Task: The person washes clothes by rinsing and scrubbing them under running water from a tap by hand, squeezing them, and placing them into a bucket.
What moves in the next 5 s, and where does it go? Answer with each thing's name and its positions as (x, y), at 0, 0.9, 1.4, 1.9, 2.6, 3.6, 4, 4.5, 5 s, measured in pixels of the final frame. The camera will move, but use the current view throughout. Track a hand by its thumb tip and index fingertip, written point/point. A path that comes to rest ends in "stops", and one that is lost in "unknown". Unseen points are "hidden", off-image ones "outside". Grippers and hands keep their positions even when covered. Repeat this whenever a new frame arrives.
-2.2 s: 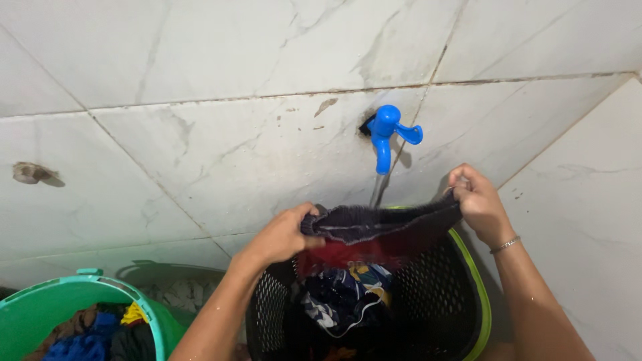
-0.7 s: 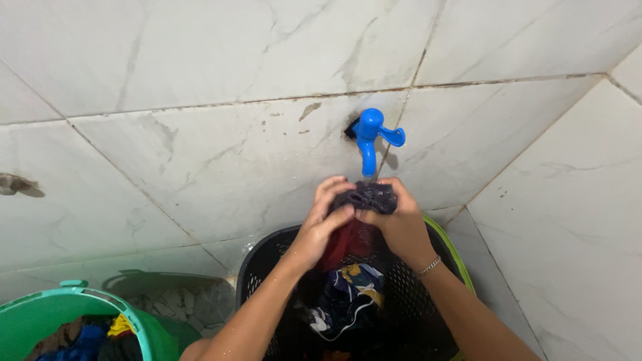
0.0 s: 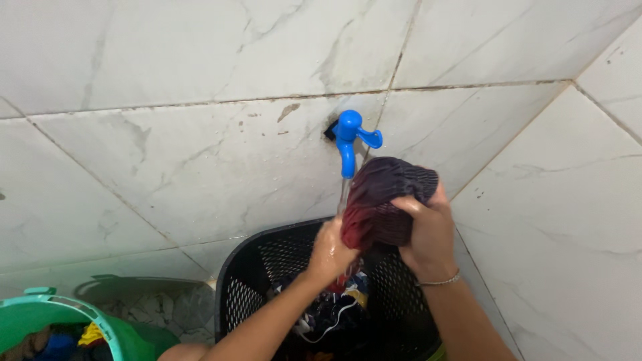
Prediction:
red and dark purple shorts: (381, 206) (330, 230) (346, 232) (346, 223) (326, 238) (338, 223) (338, 218) (351, 234) (337, 227)
left hand: (368, 241)/(351, 208) (310, 226)/(317, 190) (313, 211)/(332, 227) (306, 220)/(305, 209) (300, 202)/(307, 219) (327, 201)/(346, 204) (321, 210)/(331, 212) (335, 211)/(337, 215) (323, 206)/(318, 198)
right hand: (396, 201)/(403, 172) (358, 211)/(334, 207) (360, 232)/(363, 207) (378, 205)/(371, 196) (343, 210)/(322, 216) (350, 210)/(340, 196) (326, 215)/(337, 200) (357, 206)/(347, 206) (351, 203)/(342, 205)

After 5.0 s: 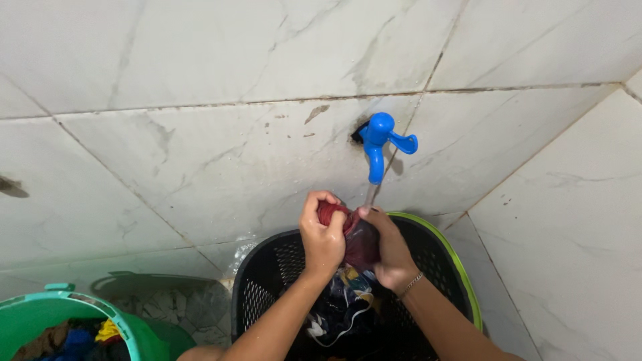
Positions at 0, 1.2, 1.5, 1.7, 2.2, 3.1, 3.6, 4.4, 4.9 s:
red and dark purple shorts: (353, 235) (356, 223) (355, 223) (356, 223) (370, 224) (360, 234) (345, 236) (353, 237) (349, 227)
left hand: (339, 212)/(335, 204) (338, 214)/(360, 211) (334, 214)/(356, 213) (333, 211)/(353, 212) (345, 209)/(359, 207) (343, 210)/(342, 212) (326, 208)/(330, 209) (330, 227)/(353, 235) (331, 220)/(349, 222)
right hand: (368, 209)/(358, 212) (345, 215)/(359, 194) (343, 218)/(359, 196) (343, 219)/(359, 197) (370, 212)/(382, 195) (374, 203)/(361, 207) (359, 208)/(343, 217) (350, 242)/(365, 216) (338, 227)/(353, 202)

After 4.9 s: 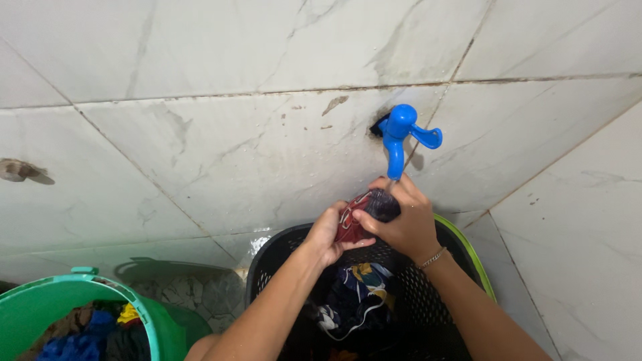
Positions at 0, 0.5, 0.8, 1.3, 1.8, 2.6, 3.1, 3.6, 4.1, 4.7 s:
red and dark purple shorts: (366, 213) (365, 214) (371, 208) (377, 228) (365, 215) (383, 213) (372, 213) (367, 211) stops
left hand: (347, 205)/(366, 207) (346, 201)/(363, 204) (343, 194)/(349, 193) (355, 208)/(358, 207) (347, 206)/(339, 187) (353, 208)/(377, 197) (352, 203)/(367, 205) stops
right hand: (356, 212)/(373, 187) (351, 219)/(367, 190) (365, 207)/(382, 191) (385, 197)/(376, 200) (384, 194)/(374, 191) (394, 197)/(405, 184) (371, 205)/(383, 183) (362, 204)/(373, 182) stops

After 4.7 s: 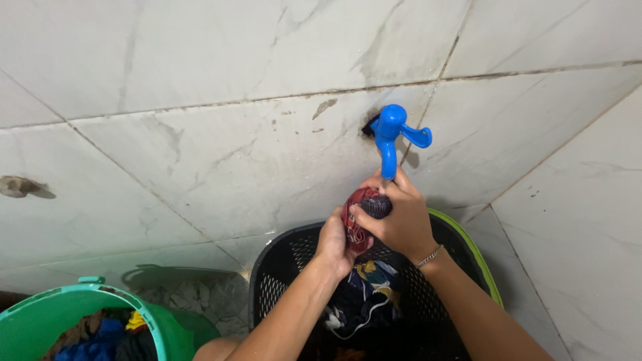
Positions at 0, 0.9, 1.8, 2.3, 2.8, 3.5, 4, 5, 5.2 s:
red and dark purple shorts: (362, 216) (365, 213) (372, 207) (363, 208) (358, 209) (382, 203) (360, 212) (375, 212) (369, 217)
left hand: (344, 206)/(362, 207) (344, 201)/(341, 186) (348, 204)/(356, 205) (341, 198)/(353, 203) (338, 200)/(354, 203) (360, 197)/(382, 204) (344, 196)/(366, 196) (352, 202)/(348, 195) (340, 199)/(351, 200)
right hand: (354, 209)/(366, 188) (387, 188)/(376, 193) (382, 199)/(392, 186) (365, 210)/(372, 189) (359, 211)/(366, 189) (391, 192)/(402, 180) (355, 210)/(360, 189) (388, 191)/(377, 186) (376, 203)/(374, 189)

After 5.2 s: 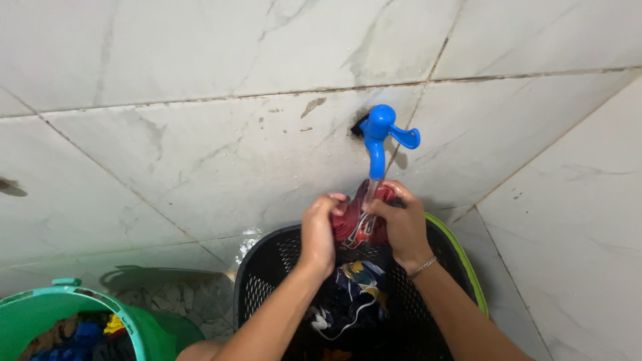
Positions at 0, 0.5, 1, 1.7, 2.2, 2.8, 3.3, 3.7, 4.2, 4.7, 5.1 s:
red and dark purple shorts: (362, 218) (361, 222) (371, 211) (368, 210) (362, 207) (373, 214) (361, 225) (355, 230) (363, 244) (372, 283) (376, 301)
left hand: (332, 200)/(343, 201) (354, 208)/(382, 223) (349, 201)/(377, 204) (347, 201)/(369, 201) (340, 199)/(361, 195) (362, 199)/(353, 201) (339, 207)/(358, 212) (347, 209)/(382, 226) (348, 222)/(348, 218) (369, 257)/(379, 245) (374, 261)/(382, 256)
right hand: (369, 204)/(367, 190) (354, 214)/(359, 195) (369, 187)/(383, 174) (373, 186)/(385, 174) (369, 185)/(384, 175) (396, 187)/(389, 176) (370, 217)/(384, 198) (351, 224)/(362, 203) (385, 212)/(373, 216) (363, 251)/(354, 250) (360, 239)/(348, 255)

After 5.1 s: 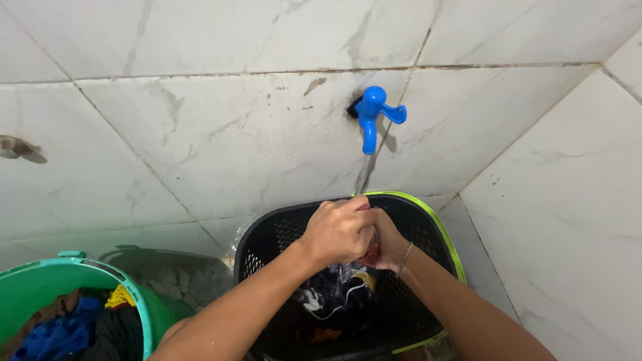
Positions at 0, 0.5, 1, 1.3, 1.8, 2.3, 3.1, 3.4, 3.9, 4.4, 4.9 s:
red and dark purple shorts: (368, 245) (372, 258) (243, 300) outside outside outside stops
navy garment with colorful print: (343, 282) (343, 282) hidden hidden hidden hidden (263, 273) (283, 264) (305, 270) (325, 273) (353, 231)
left hand: (368, 223)/(375, 219) (370, 232)/(374, 232) (260, 205)/(252, 193) (63, 281)/(47, 262) outside outside (208, 304)/(215, 286) (226, 301)/(232, 279) (253, 295)/(257, 280) (288, 277)/(294, 249) (343, 207)/(351, 203)
right hand: (356, 212)/(345, 227) (353, 219)/(344, 230) (306, 217)/(284, 221) (146, 259)/(152, 240) outside outside (254, 265)/(258, 259) (293, 263)/(293, 253) (316, 284)/(323, 262) (324, 285)/(331, 266) (377, 226)/(377, 201)

